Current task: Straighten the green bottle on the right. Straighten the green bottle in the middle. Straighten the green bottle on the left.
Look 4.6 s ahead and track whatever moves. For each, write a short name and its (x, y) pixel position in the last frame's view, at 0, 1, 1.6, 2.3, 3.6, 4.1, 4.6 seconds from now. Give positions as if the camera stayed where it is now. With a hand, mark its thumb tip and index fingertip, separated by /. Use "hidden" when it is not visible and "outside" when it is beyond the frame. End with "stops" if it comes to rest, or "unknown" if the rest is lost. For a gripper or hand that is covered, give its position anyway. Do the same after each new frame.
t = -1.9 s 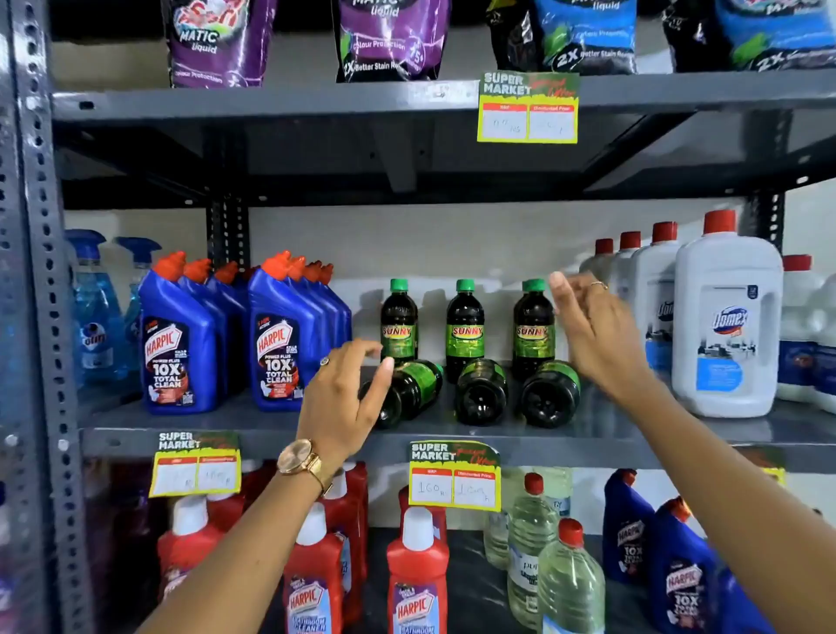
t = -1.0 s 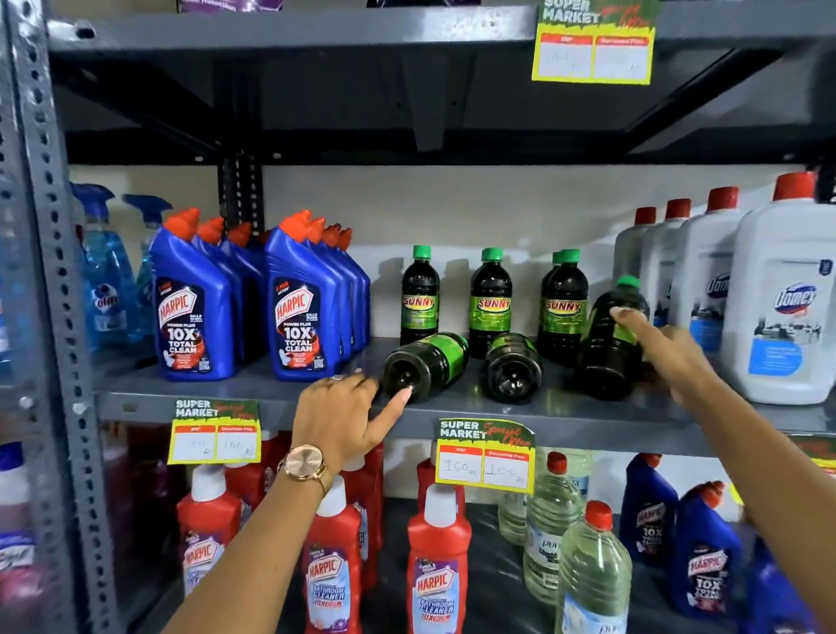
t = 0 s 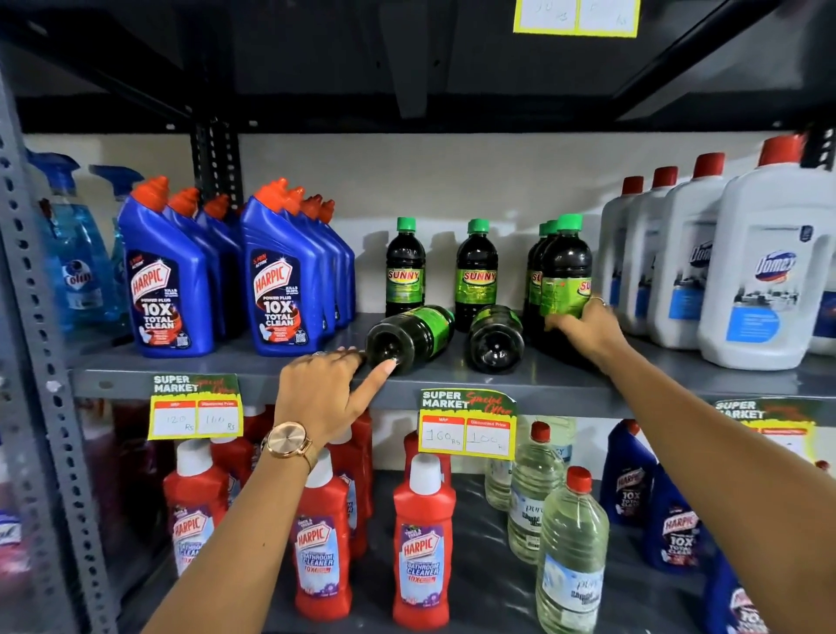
dark Sunny bottle with green cap and label: (495, 339) (495, 339) (506, 327) (490, 285) stops
left hand: (389, 359)/(357, 373) (388, 352)/(360, 377) (386, 352)/(359, 378) (383, 355)/(359, 377) (382, 356)/(357, 381) (382, 379)/(362, 358) (385, 381)/(350, 363)
right hand: (544, 320)/(568, 313) (536, 280)/(581, 301) (498, 300)/(500, 319) (472, 320)/(481, 316) (461, 318)/(505, 306) (424, 282)/(455, 342) (391, 289)/(416, 319)

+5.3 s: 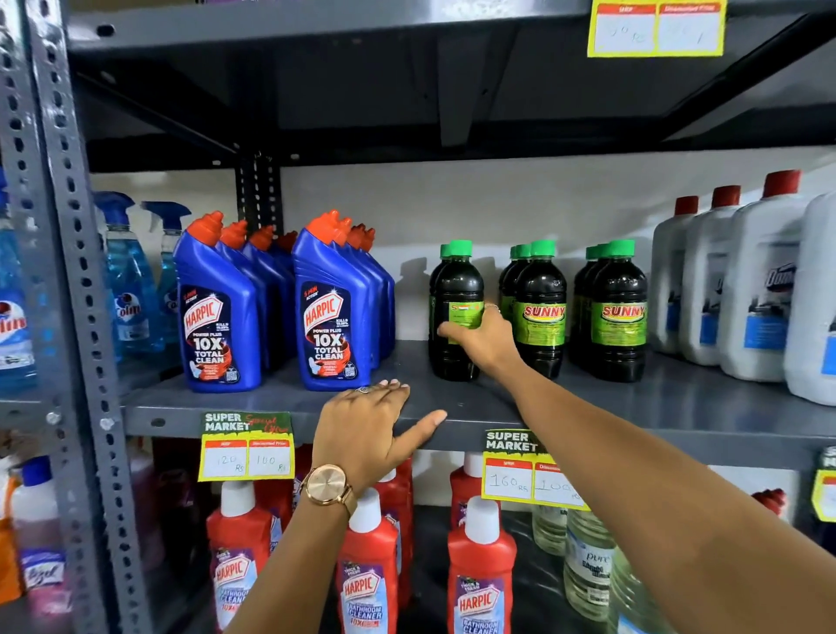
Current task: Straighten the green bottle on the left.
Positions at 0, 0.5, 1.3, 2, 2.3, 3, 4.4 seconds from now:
left hand: (435, 414)/(401, 405) (431, 408)/(403, 404) (434, 408)/(405, 403) (469, 373)/(425, 346) (476, 375)/(440, 353) (468, 375)/(444, 356) (580, 390)/(515, 359)
right hand: (437, 328)/(466, 318) (429, 346)/(461, 325) (421, 358)/(458, 329) (523, 363)/(574, 337) (518, 372)/(548, 341) (514, 365)/(548, 339) (599, 356)/(629, 345)

